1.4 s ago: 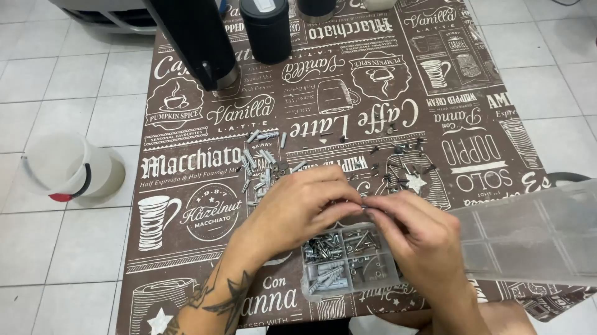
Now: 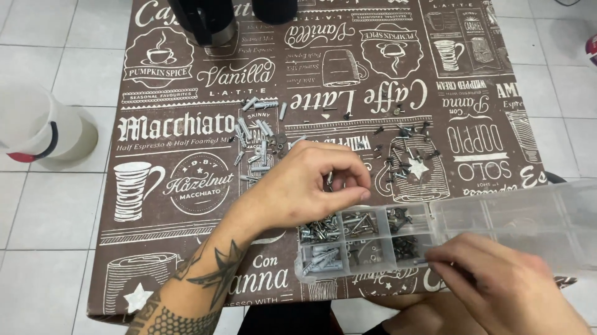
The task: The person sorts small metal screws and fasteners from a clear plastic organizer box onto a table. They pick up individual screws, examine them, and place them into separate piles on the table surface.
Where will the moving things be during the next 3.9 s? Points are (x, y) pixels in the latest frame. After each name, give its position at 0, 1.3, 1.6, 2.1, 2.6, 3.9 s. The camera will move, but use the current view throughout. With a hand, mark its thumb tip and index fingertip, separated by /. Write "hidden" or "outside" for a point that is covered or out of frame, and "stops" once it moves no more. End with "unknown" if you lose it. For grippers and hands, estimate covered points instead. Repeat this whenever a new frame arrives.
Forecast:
small silver screw: hidden hidden (385, 201) (381, 215) hidden hidden
left hand: (366, 199)/(369, 198) (358, 173)/(362, 169) (381, 201)/(385, 195) (376, 219)/(379, 215) (335, 128)/(330, 142) (330, 181)/(350, 166)
right hand: (440, 268)/(429, 256) (398, 214)/(395, 201) (388, 210)/(393, 199) (384, 217)/(386, 211) (340, 227)/(341, 224) (374, 215)/(370, 202)

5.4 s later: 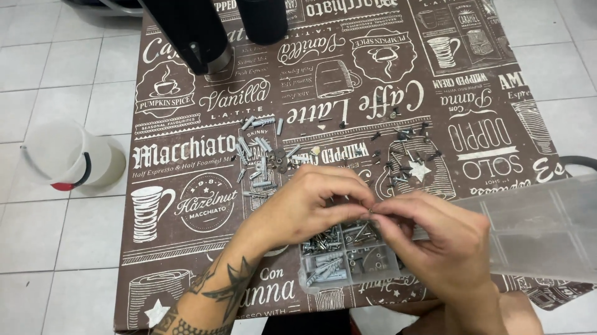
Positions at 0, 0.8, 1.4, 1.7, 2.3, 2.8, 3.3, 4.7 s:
left hand: (369, 216)/(379, 210) (359, 226)/(367, 217) (361, 228)/(367, 226) (361, 221)/(364, 221) (347, 176)/(367, 162) (406, 196)/(435, 182) (349, 175)/(363, 167) (370, 198)/(381, 187)
right hand: (371, 217)/(373, 209) (367, 230)/(368, 221) (362, 232)/(368, 219) (403, 247)/(400, 242) (418, 271)/(412, 243) (390, 284)/(386, 253) (389, 267)/(374, 250) (379, 198)/(378, 186)

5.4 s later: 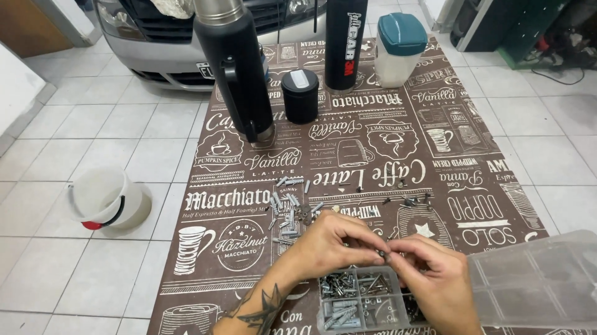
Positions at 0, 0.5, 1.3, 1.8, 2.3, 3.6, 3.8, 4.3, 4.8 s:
small silver screw: hidden hidden hidden hidden hidden hidden (390, 264) (387, 250) hidden
left hand: (383, 261)/(389, 252) (381, 261)/(387, 253) (364, 228)/(368, 217) (372, 261)/(388, 252) (371, 263)/(392, 245) (384, 261)/(388, 248) (386, 265)/(389, 249) (381, 247)/(389, 243) (356, 211)/(362, 210)
right hand: (388, 255)/(384, 251) (387, 261)/(383, 254) (355, 292)/(370, 298) (390, 266)/(384, 248) (396, 272)/(391, 265) (384, 291)/(392, 274) (388, 275)/(392, 268) (391, 268)/(393, 259) (357, 297)/(358, 288)

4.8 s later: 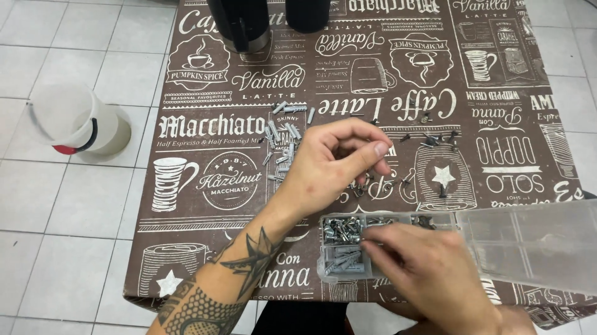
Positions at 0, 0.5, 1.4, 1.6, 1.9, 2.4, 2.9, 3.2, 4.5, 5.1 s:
black wide-head screw: hidden hidden hidden hidden (378, 169) (407, 193) (411, 203) (416, 208) hidden hidden
left hand: (385, 148)/(391, 147) (355, 121)/(362, 113) (355, 182)/(385, 168) (355, 181)/(372, 169) (376, 167)/(381, 164) (403, 200)/(418, 178) (409, 207)/(423, 190) (420, 216)/(434, 201) (385, 166)/(397, 156) (340, 163)/(354, 162)
right hand: (367, 245)/(369, 236) (391, 233)/(391, 218) (406, 222)/(405, 203) (404, 220)/(402, 199) (401, 211)/(400, 190) (407, 200)/(409, 186) (408, 205)/(402, 189) (409, 211)/(399, 200) (471, 279)/(471, 255) (462, 281)/(453, 244)

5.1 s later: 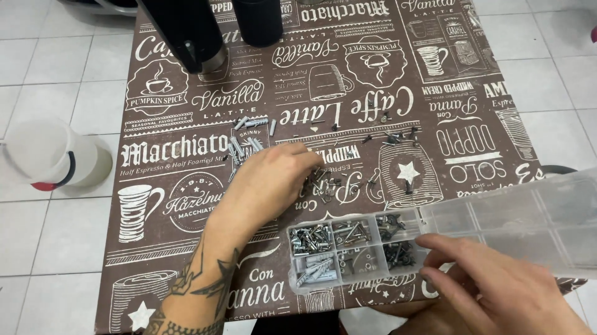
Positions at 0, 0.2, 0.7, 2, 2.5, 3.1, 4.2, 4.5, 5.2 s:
metal screw: hidden hidden hidden (363, 191) (368, 189) (380, 195) hidden hidden hidden
left hand: (302, 172)/(317, 170) (287, 172)/(308, 168) (319, 200)/(340, 184) (357, 191)/(363, 184) (366, 198)/(371, 184) (370, 202)/(377, 184) (339, 165)/(341, 149) (354, 189)/(363, 168) (363, 201)/(369, 184)
right hand: (431, 276)/(419, 241) (399, 287)/(388, 244) (373, 264)/(367, 231) (363, 201)/(364, 183) (376, 196)/(373, 186) (387, 195)/(386, 188) (326, 244)/(326, 240) (376, 202)/(386, 189) (367, 207)/(364, 194)

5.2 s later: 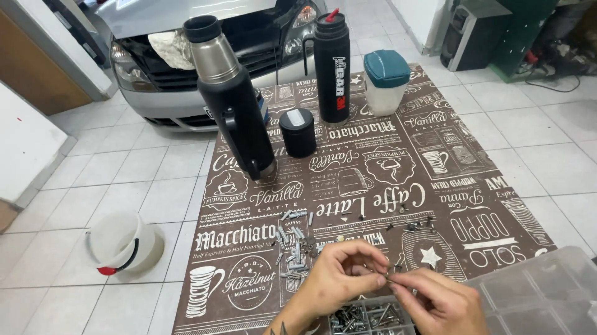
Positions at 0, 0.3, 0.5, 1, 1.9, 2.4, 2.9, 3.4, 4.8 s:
silver round-head screw: (388, 278) (387, 276) (386, 274) (386, 271) (447, 287) (385, 299) hidden hidden hidden
small gray screw: hidden hidden hidden hidden hidden hidden hidden (390, 277) (411, 290)
left hand: (385, 282)/(388, 267) (383, 278)/(385, 266) (382, 274)/(383, 263) (388, 276)/(383, 262) (376, 267)/(373, 254) (367, 256)/(368, 245) (372, 265)/(372, 247) (387, 286)/(390, 258) (385, 283)/(398, 266)
right hand: (392, 290)/(388, 277) (392, 284)/(389, 277) (390, 283)/(388, 274) (389, 281)/(387, 272) (440, 287)/(447, 285) (389, 302)/(389, 296) (370, 300)/(370, 288) (396, 284)/(392, 271) (416, 288)/(407, 284)

